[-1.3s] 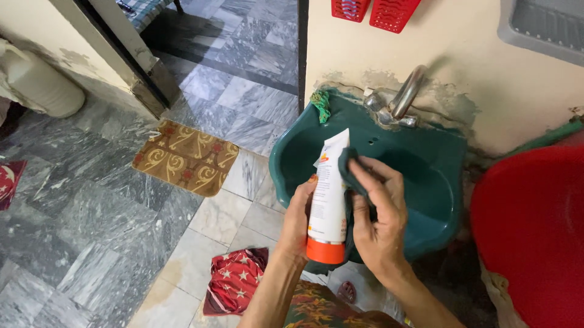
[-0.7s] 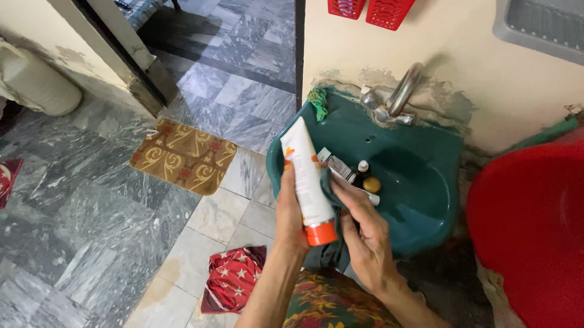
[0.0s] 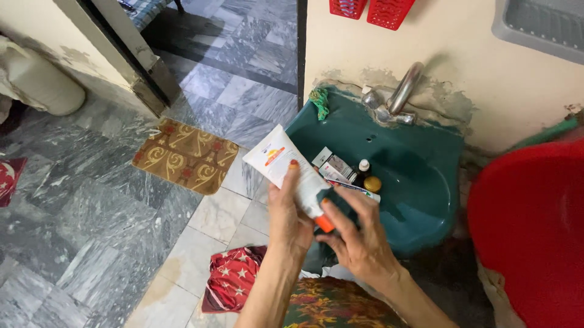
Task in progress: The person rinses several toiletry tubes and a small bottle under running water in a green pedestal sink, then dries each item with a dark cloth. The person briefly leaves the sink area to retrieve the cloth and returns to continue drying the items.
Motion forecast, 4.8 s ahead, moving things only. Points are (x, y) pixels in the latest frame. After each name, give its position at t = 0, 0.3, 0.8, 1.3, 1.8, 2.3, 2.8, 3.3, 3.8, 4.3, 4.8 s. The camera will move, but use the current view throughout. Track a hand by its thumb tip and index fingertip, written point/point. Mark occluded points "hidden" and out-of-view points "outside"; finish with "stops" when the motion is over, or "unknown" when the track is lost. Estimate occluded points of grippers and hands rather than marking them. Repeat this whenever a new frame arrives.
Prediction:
white sunblock tube with orange cap: (294, 180) (303, 178) (332, 185) (310, 190) (313, 188) (326, 201) (348, 204) (349, 202) (341, 193) (338, 193) (337, 202)
dark teal cloth: (334, 217) (335, 233) (341, 255) (349, 246) (326, 214) (332, 212) (352, 216) (377, 202) (356, 207) (345, 197) (341, 214)
left hand: (293, 166)/(296, 162) (318, 175)/(315, 164) (356, 196)/(332, 168) (286, 174)/(299, 166) (286, 174)/(320, 172) (310, 179)/(331, 165) (346, 195)/(333, 157) (343, 212)/(332, 162) (343, 193)/(326, 150) (325, 187)/(332, 154) (325, 183)/(335, 156)
right hand: (320, 235)/(327, 202) (350, 210)/(354, 182) (355, 208)/(345, 204) (372, 193)/(364, 196) (324, 234)/(314, 207) (336, 194)/(337, 156) (362, 182)/(362, 161) (377, 186)/(383, 179) (353, 216)/(362, 185) (340, 197)/(351, 158) (346, 182)/(356, 146)

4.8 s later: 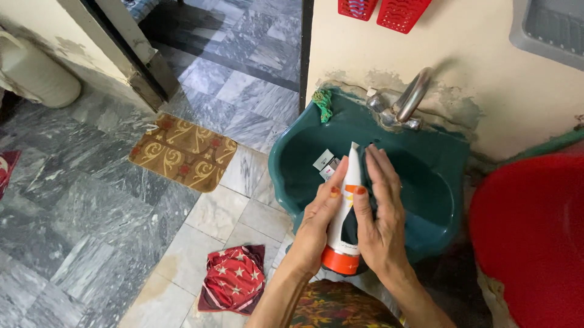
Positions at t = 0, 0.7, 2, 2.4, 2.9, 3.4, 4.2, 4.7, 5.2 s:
white sunblock tube with orange cap: (347, 210) (334, 193) (327, 180) (339, 194) (365, 202) (381, 185) (377, 185) (370, 182) (410, 180)
dark teal cloth: (352, 223) (328, 217) (333, 221) (359, 217) (382, 219) (385, 231) (388, 233) (399, 240) (436, 253)
left hand: (335, 190)/(346, 162) (316, 180)/(335, 174) (306, 167)/(316, 156) (326, 180)/(342, 168) (358, 183)/(372, 178) (366, 164)/(379, 165) (382, 175)/(377, 177) (379, 177)/(364, 175) (401, 161)/(413, 162)
right hand: (359, 190)/(370, 153) (338, 240)/(325, 215) (345, 236)/(324, 215) (364, 212)/(352, 181) (397, 182)/(402, 146) (397, 191)/(381, 178) (398, 193)/(379, 217) (396, 199)/(393, 202) (432, 219)/(431, 190)

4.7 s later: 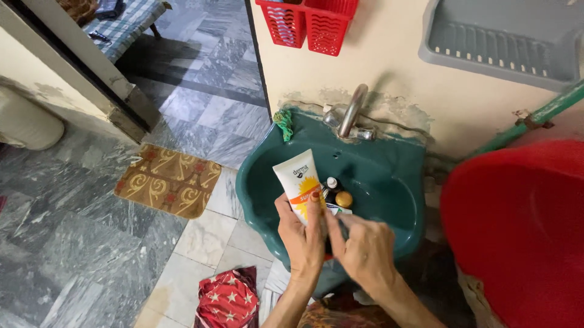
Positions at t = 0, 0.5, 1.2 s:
white sunblock tube with orange cap: (307, 200) (333, 197) (471, 124)
dark teal cloth: (336, 255) (366, 265) (366, 265)
left hand: (312, 195)/(303, 194) (320, 180)/(337, 178) (447, 159)/(440, 128)
right hand: (328, 216)/(331, 217) (358, 232)/(360, 203) (434, 177)/(448, 155)

